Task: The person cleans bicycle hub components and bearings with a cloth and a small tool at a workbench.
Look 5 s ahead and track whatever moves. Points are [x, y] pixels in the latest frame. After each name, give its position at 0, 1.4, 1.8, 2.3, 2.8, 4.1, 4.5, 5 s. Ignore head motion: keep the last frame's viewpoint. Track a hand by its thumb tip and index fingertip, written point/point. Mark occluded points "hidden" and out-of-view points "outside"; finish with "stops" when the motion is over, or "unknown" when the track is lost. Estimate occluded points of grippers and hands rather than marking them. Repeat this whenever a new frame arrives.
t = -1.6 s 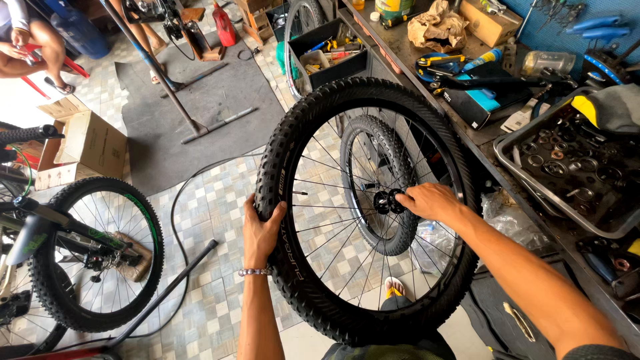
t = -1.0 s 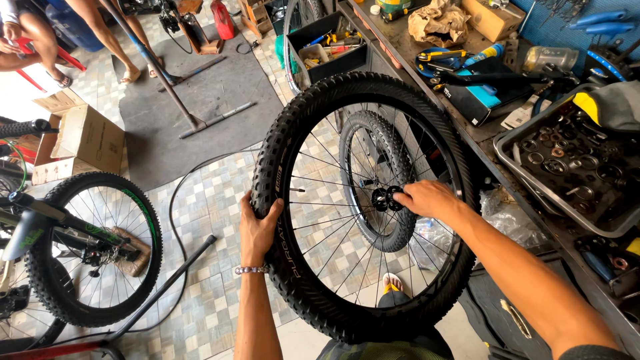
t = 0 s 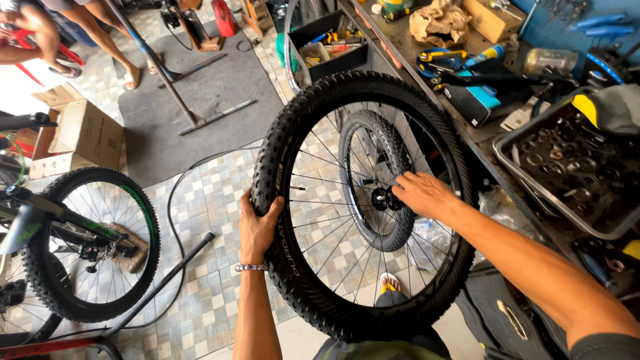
black Purgatory bicycle wheel: [367, 203] [368, 203] [368, 204] [367, 203] [367, 203] [393, 211] [519, 171] [479, 178]
left hand: [280, 199]/[249, 189] [280, 199]/[251, 190] [281, 199]/[251, 190] [280, 199]/[249, 189] [280, 199]/[250, 190] [294, 178]/[275, 145] [394, 203]/[382, 178] [414, 241]/[374, 222]
right hand: [409, 195]/[401, 191] [398, 191]/[412, 199] [403, 201]/[404, 189] [404, 200]/[402, 189] [399, 195]/[410, 194] [419, 199]/[424, 200] [477, 191]/[453, 195] [482, 200]/[423, 208]

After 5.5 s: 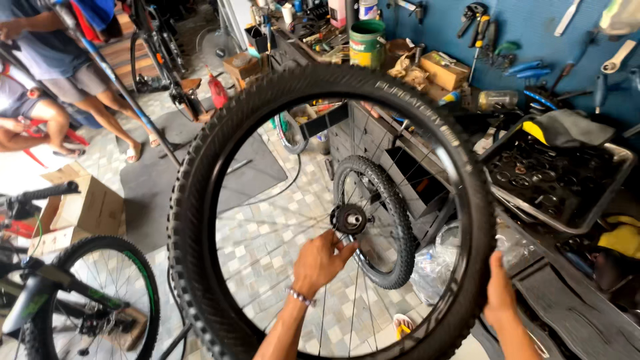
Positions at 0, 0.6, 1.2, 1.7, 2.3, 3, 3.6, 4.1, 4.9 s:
black Purgatory bicycle wheel: [335, 218] [336, 237] [361, 231] [363, 231] [360, 251] [362, 241] [361, 238] [358, 235] [359, 232]
left hand: [357, 245]/[337, 249] [354, 244]/[340, 248] [378, 242]/[362, 247] [382, 250]/[365, 251] [380, 256]/[362, 256] [381, 253]/[361, 252] [380, 254]/[360, 254] [375, 255]/[356, 258] [378, 251]/[359, 253]
right hand: [500, 253]/[476, 255] [456, 279]/[453, 288] [470, 291]/[463, 303] [468, 291]/[471, 312] [463, 298]/[482, 312] [418, 303]/[423, 274] [449, 257]/[446, 257] [603, 164]/[627, 150] [599, 163]/[578, 158]

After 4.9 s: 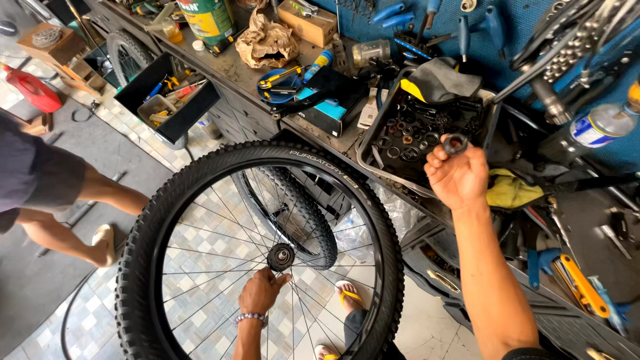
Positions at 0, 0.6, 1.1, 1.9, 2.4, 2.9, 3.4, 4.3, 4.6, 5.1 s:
black Purgatory bicycle wheel: [264, 262] [264, 258] [264, 258] [264, 268] [272, 272] [275, 275] [276, 275] [264, 272] [262, 280] [234, 303]
black cylindrical freehub body: [455, 145] [465, 178] [475, 143] hidden hidden hidden hidden hidden hidden hidden
small silver spacer tube: hidden hidden hidden [428, 177] [324, 219] [276, 263] [278, 264] hidden hidden hidden
left hand: [290, 276]/[272, 284] [291, 274]/[271, 282] [290, 273]/[270, 282] [286, 280]/[268, 286] [286, 281]/[269, 283] [289, 284]/[271, 286] [291, 283]/[272, 286] [285, 282]/[267, 289] [282, 290]/[264, 304] [228, 327]/[225, 342]
right hand: [466, 146]/[448, 144] [487, 170]/[453, 158] [484, 142]/[481, 134] [420, 155]/[424, 146] [327, 222]/[324, 212] [284, 266]/[280, 256] [284, 266]/[280, 256] [425, 161]/[429, 143] [384, 222]/[399, 197] [311, 267]/[312, 236]

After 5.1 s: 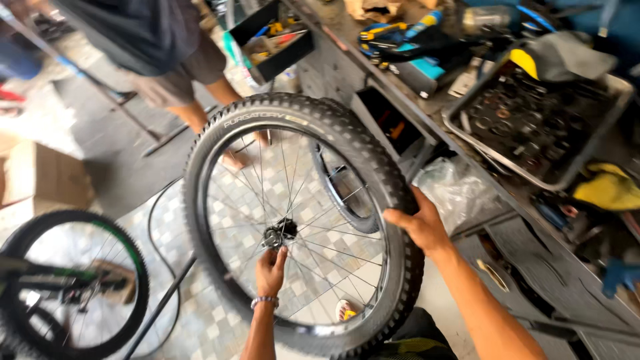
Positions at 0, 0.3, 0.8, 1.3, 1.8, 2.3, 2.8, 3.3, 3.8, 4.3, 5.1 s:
black Purgatory bicycle wheel: [298, 228] [289, 235] [325, 251] [327, 214] [385, 192] stops
left hand: [285, 248]/[279, 259] [284, 290]/[280, 290] outside [352, 259]/[350, 257] [458, 194]/[445, 223] [523, 197]/[535, 185] [576, 154]/[560, 137] [559, 97]/[559, 102] [431, 54]/[447, 28] [509, 89]/[528, 35] [579, 135]/[588, 118]
right hand: [387, 214]/[392, 187] [315, 255]/[327, 216] [337, 257]/[345, 222] [333, 211]/[335, 199] [496, 192]/[496, 194] [618, 222]/[626, 208] outside outside [634, 139]/outside outside outside

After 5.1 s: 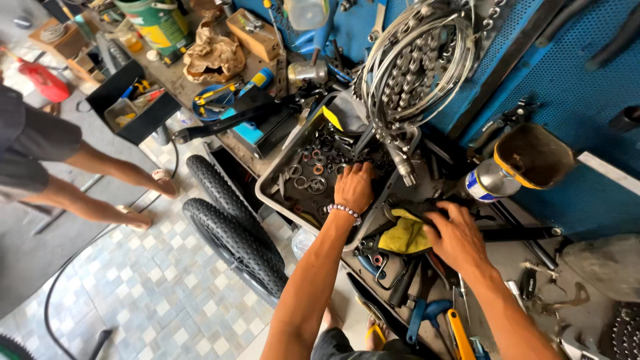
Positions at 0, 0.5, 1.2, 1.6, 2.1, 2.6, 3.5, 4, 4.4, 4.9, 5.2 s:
black cylindrical freehub body: hidden [348, 206] [341, 216] [340, 220] [349, 219] [337, 200] [351, 225] [340, 201] [337, 225] [354, 261] [310, 219]
yellow and grey glove rag: [408, 232] [421, 224] [372, 221] [355, 207] [364, 208] [366, 221] [369, 240] [381, 221] [355, 234] [374, 280] [384, 264]
left hand: [368, 184]/[369, 170] [359, 215]/[344, 199] [348, 225]/[337, 211] [344, 230]/[342, 213] [350, 232]/[342, 217] [332, 209]/[334, 202] [353, 226]/[351, 226] [347, 213]/[339, 199] [341, 242]/[345, 224] [357, 273]/[355, 257] [311, 232]/[303, 212]
right hand: [426, 227]/[429, 211] [455, 192]/[439, 189] [374, 216]/[367, 203] [355, 217]/[348, 204] [370, 203]/[357, 196] [371, 214]/[371, 185] [371, 218]/[364, 209] [395, 212]/[391, 198] [357, 236]/[349, 216] [373, 265]/[365, 250] [397, 251]/[388, 230]

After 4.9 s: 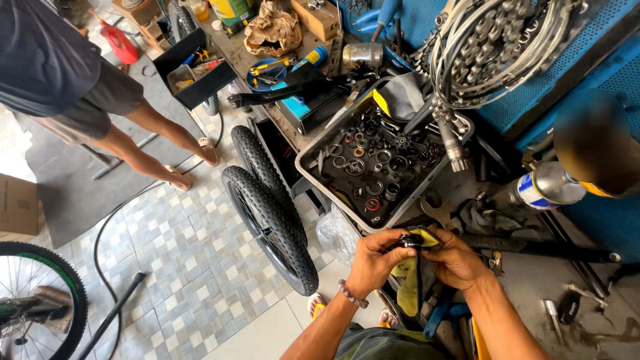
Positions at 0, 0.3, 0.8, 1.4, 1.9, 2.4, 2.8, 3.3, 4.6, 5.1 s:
black cylindrical freehub body: [411, 240] [370, 192] hidden hidden hidden hidden hidden hidden hidden hidden
yellow and grey glove rag: [416, 268] [429, 254] [451, 255] [471, 252] [425, 207] [450, 234] [449, 231] [402, 211] [402, 218] [412, 215]
small dark hub ring part: hidden hidden hidden hidden hidden hidden [393, 130] [386, 209] [382, 201] [396, 214]
left hand: [412, 252]/[412, 236] [369, 205]/[364, 185] [314, 171]/[313, 162] [375, 132]/[363, 137] [424, 165]/[419, 161] [403, 116]/[407, 110] [389, 137]/[392, 122] [387, 225]/[394, 202] [385, 199]/[389, 195] [393, 207]/[398, 211]
right hand: [423, 251]/[417, 235] [453, 242]/[446, 219] [483, 241]/[479, 220] [509, 241]/[505, 222] [434, 179]/[433, 167] [459, 210]/[456, 202] [469, 212]/[466, 201] [390, 208]/[396, 192] [383, 214]/[395, 179] [405, 189]/[412, 203]

